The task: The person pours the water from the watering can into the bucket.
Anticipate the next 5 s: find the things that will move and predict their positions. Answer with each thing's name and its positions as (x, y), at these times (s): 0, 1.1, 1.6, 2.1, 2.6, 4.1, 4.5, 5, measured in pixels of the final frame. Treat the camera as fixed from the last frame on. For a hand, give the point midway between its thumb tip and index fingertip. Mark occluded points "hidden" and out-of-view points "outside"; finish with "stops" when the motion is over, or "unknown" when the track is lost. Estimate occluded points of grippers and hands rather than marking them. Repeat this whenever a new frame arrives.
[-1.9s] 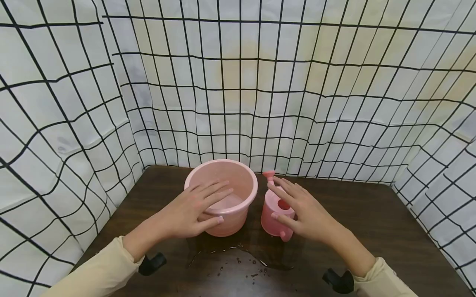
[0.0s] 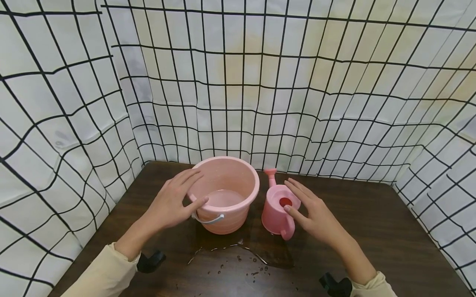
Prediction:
left hand: (197, 186) (192, 184) (191, 180) stops
right hand: (275, 196) (278, 197) (284, 194) (286, 193) (285, 194) (279, 202) stops

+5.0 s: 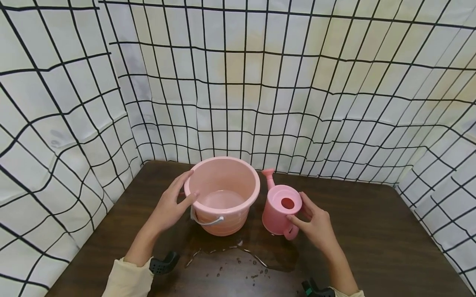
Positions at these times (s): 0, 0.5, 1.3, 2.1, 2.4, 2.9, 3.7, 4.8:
right hand: (283, 204) (285, 204) (288, 205) (293, 205) (293, 206) (293, 206) (287, 210) (289, 208)

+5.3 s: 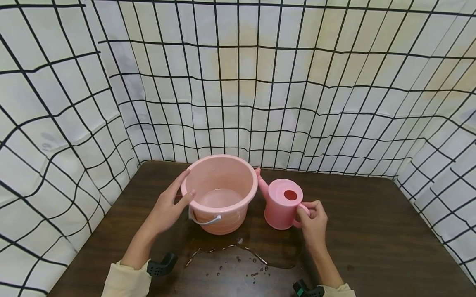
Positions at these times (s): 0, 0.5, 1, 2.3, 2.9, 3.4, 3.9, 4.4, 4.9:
pink watering can: (283, 205) (284, 205) (286, 207) (292, 204) (292, 203) (294, 202) (296, 202) stops
right hand: (290, 205) (292, 206) (294, 206) (303, 204) (304, 202) (306, 201) (310, 200) stops

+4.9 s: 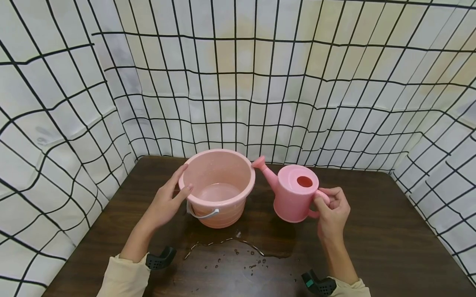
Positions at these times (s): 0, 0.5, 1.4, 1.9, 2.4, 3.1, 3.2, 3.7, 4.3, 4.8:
pink watering can: (295, 194) (293, 194) (288, 195) (287, 196) (283, 192) (281, 187) (282, 186) (281, 184) stops
right hand: (307, 192) (305, 193) (301, 193) (301, 193) (297, 190) (296, 182) (296, 182) (294, 180) (295, 177) (294, 175)

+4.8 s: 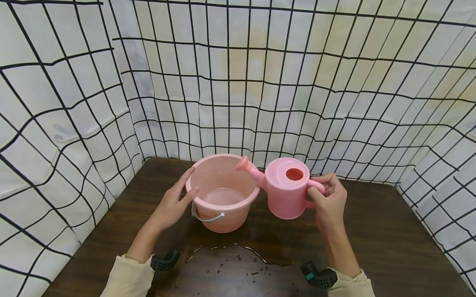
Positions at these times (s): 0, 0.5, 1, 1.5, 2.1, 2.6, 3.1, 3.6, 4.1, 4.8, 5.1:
right hand: (302, 182) (301, 180) (300, 179) (300, 178) (300, 176) (299, 174) stops

